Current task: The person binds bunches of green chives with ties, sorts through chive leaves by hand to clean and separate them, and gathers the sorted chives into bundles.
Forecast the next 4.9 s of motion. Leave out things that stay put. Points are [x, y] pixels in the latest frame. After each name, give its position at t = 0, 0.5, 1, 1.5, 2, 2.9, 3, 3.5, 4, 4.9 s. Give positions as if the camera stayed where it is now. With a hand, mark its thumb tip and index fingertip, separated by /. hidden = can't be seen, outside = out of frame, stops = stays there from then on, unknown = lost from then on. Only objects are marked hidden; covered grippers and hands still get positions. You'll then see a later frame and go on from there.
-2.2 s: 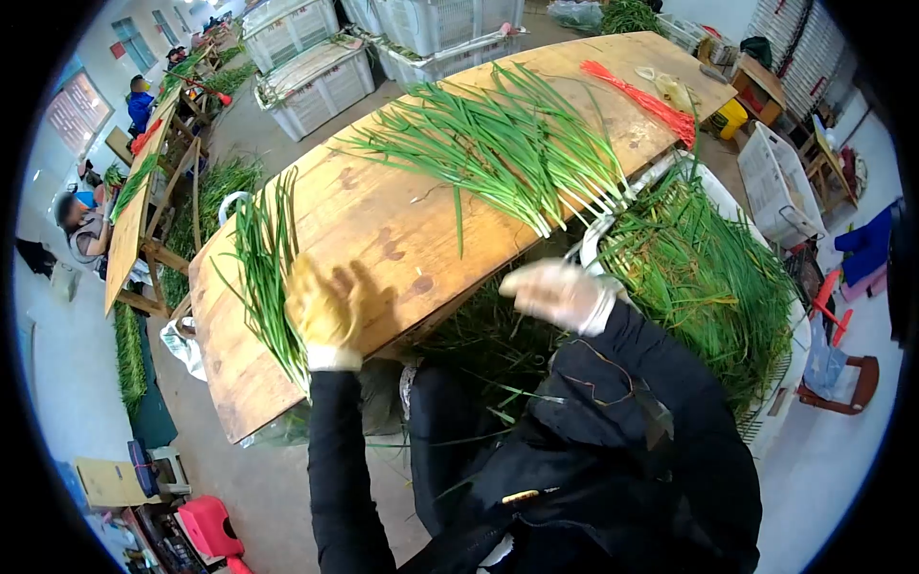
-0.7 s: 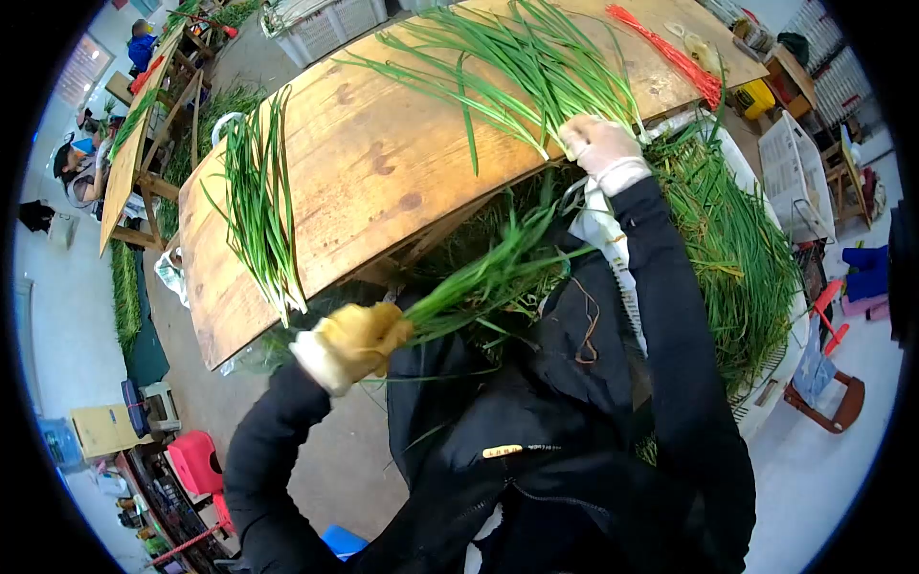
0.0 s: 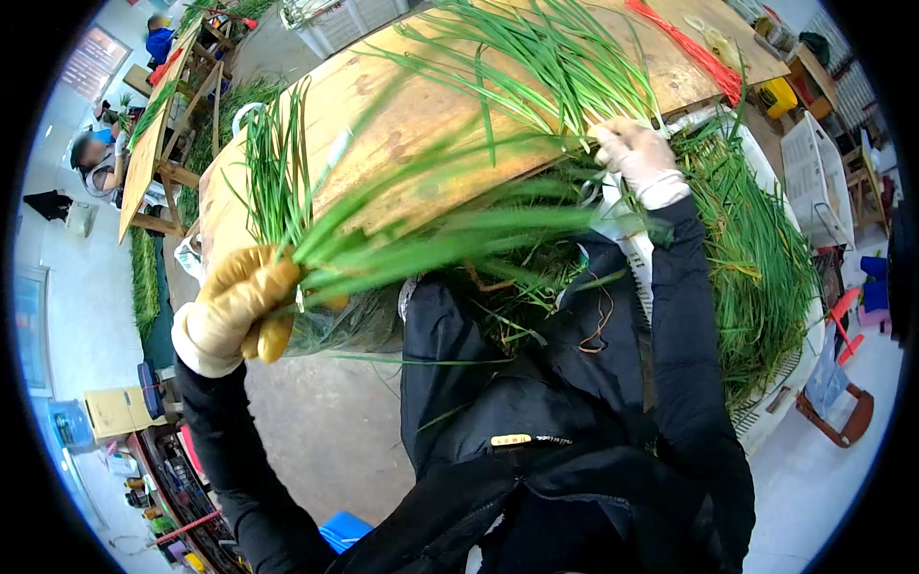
small bunch of chives: [409, 237] [445, 201] [430, 211] [420, 207] [426, 209] [413, 199] [418, 204] [436, 191] [409, 189] hidden
left hand: [291, 263]/[323, 291] [451, 271]/[475, 257] [479, 280]/[486, 248] [464, 272]/[471, 247] [467, 260]/[479, 248] [479, 249]/[482, 238] [475, 250]/[475, 237] [467, 265]/[474, 243] [435, 233]/[450, 232] [509, 162]/[493, 119]
right hand: [600, 128]/[600, 136] [507, 270]/[493, 239] [500, 258]/[497, 251] [530, 188]/[524, 176] [491, 269]/[501, 270] [543, 298]/[543, 302] [537, 311]/[546, 316] [512, 268]/[494, 311] [503, 275]/[510, 280] [563, 147]/[565, 158]

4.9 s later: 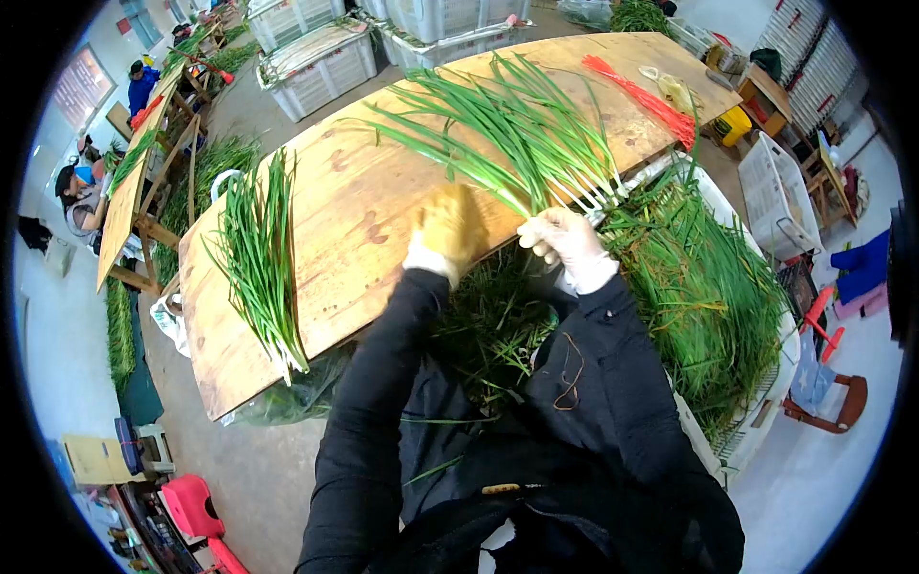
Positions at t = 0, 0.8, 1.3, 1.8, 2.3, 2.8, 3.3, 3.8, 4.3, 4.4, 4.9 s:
small bunch of chives: [467, 162] [433, 342] [340, 208] hidden hidden hidden hidden hidden hidden hidden hidden
small bunch of chives: hidden hidden hidden [513, 171] [442, 222] [403, 269] [423, 277] [414, 256] stops
left hand: [479, 238]/[462, 197] [523, 380]/[537, 372] [361, 284]/[358, 248] [302, 319]/[275, 282] [435, 293]/[451, 280] [463, 285]/[469, 276] [454, 278]/[469, 271] [464, 276]/[487, 267] [462, 270]/[487, 263] [461, 272]/[489, 265] [457, 266]/[482, 258]
right hand: [529, 224]/[531, 233] [538, 396]/[540, 393] [525, 407]/[541, 413] [551, 202]/[565, 184] [475, 288]/[494, 275] [502, 335]/[493, 344] [489, 329]/[495, 333] [484, 335]/[489, 323] [476, 339]/[485, 305] [482, 331]/[485, 313] [518, 416]/[524, 405]

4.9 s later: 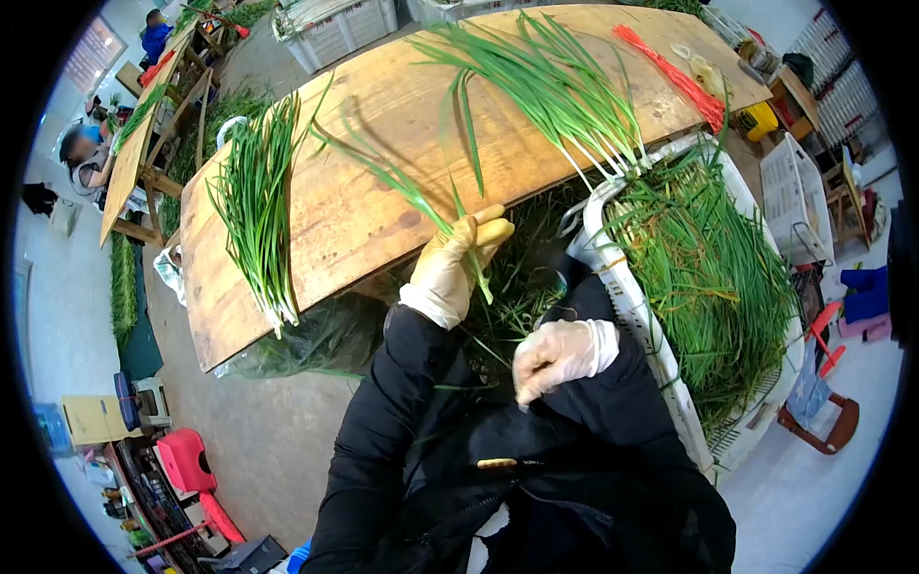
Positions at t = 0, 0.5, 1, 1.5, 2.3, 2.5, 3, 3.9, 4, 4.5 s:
small bunch of chives: [418, 198] [436, 203] [454, 169] [272, 233] hidden hidden hidden hidden hidden hidden
handful of chives: [556, 98] [556, 98] [556, 98] [556, 98] [465, 175] [461, 176] [464, 176] [466, 173] [471, 174] [467, 230]
left hand: [467, 218]/[495, 212] [487, 239]/[508, 220] [491, 237]/[497, 226] [256, 251]/[222, 218] [493, 236]/[510, 234] unknown
right hand: [520, 386]/[526, 375] [522, 262]/[506, 284] [501, 272]/[509, 267] [602, 194]/[616, 171] [537, 245]/[524, 245] [531, 256]/[521, 250] [541, 245]/[532, 240] [533, 261]/[547, 274] [540, 265]/[550, 279] [611, 243]/[616, 252]

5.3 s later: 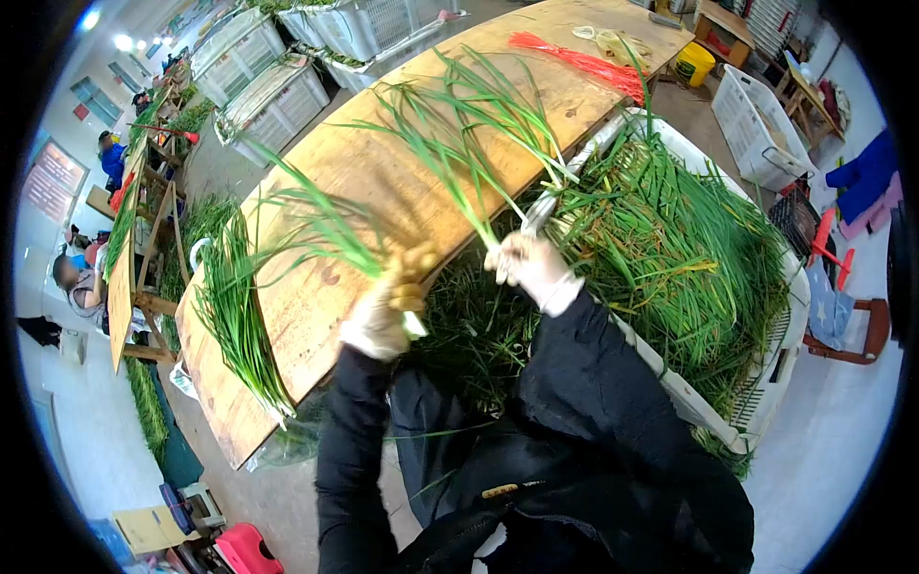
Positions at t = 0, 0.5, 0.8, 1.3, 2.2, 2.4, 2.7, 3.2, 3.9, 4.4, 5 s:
handful of chives: [342, 241] [392, 234] [363, 237] [350, 237] [334, 225] [361, 214] [378, 211] [373, 232] [328, 252] [255, 271] [246, 300]
single chive stalk: hidden hidden hidden hidden hidden hidden [496, 173] [496, 173] [421, 213] hidden hidden
left hand: [390, 255]/[419, 252] [440, 280]/[447, 279] [423, 270]/[418, 271] [401, 259]/[412, 252] [362, 255]/[384, 253] [395, 256]/[410, 254] [429, 248]/[438, 241] [429, 259]/[432, 261] [371, 296]/[383, 285] [295, 316]/[276, 301] [291, 361]/[228, 344]
right hand: [492, 255]/[491, 259] [460, 313]/[464, 319] [463, 316]/[476, 317] [506, 215]/[519, 206] [544, 214]/[555, 214] [537, 176]/[557, 178] [479, 255]/[491, 258] [467, 297]/[469, 283] [436, 285]/[440, 305] [451, 395]/[465, 386] [547, 333]/[541, 335]

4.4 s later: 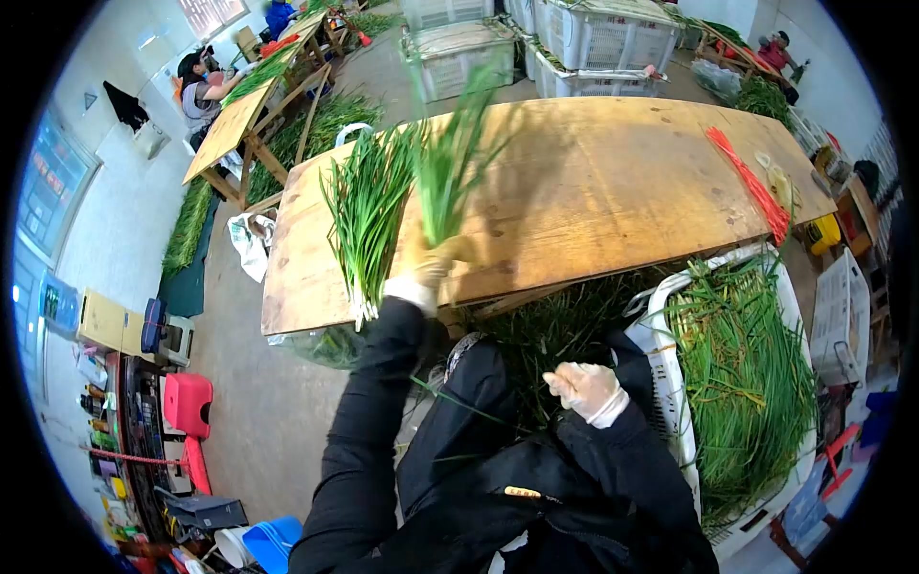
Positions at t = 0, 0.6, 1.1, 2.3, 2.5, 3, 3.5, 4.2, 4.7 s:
single red tie: hidden hidden hidden hidden [709, 177] [794, 214] [679, 170] [276, 225] [400, 274]
large bunch of chives: [365, 222] [365, 222] [365, 222] [365, 222] [365, 222] [365, 222] [365, 222] [402, 186] [532, 181]
handful of chives: [445, 179] [408, 198] hidden hidden hidden hidden hidden hidden hidden
left hand: [466, 240]/[448, 217] [410, 276]/[357, 223] [417, 259]/[402, 218] [584, 183]/[602, 140] [686, 175]/[699, 143] [710, 180]/[713, 150] [625, 218]/[632, 221] [266, 251]/[278, 252] [333, 279]/[336, 233]
right hand: [549, 385]/[561, 385] [648, 377]/[640, 376] [782, 263]/[781, 265] [745, 177]/[744, 178] [727, 193]/[729, 192] [802, 271]/[801, 271] [627, 263]/[631, 248] [431, 241]/[444, 175] [548, 212]/[529, 216]

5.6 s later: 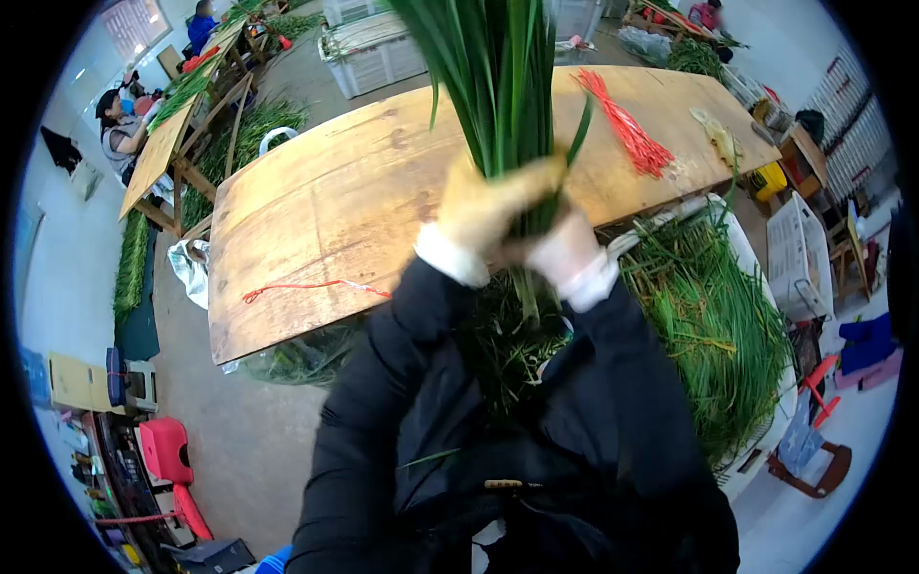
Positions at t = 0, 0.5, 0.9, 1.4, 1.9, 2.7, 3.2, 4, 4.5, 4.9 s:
large bunch of chives: [503, 93] [461, 92] [424, 75] [492, 68] [612, 196] [684, 113] [500, 254] [539, 250] [505, 210] [519, 226]
left hand: [552, 178]/[543, 145] [492, 168]/[481, 135] [488, 111]/[480, 87] [527, 105]/[518, 82] [482, 25]/[482, 45] [363, 112]/[376, 116] [523, 282]/[547, 279] [555, 299]/[560, 283] [521, 228]/[542, 220] [547, 252]/[557, 254]
right hand: [488, 258]/[502, 183] [447, 199]/[441, 126] [453, 231]/[468, 170] [464, 202]/[466, 190] [618, 338]/[573, 319] [691, 180]/[627, 166] [520, 326]/[497, 337] [542, 361]/[526, 372] [569, 389]/[567, 397] [561, 372]/[567, 331]

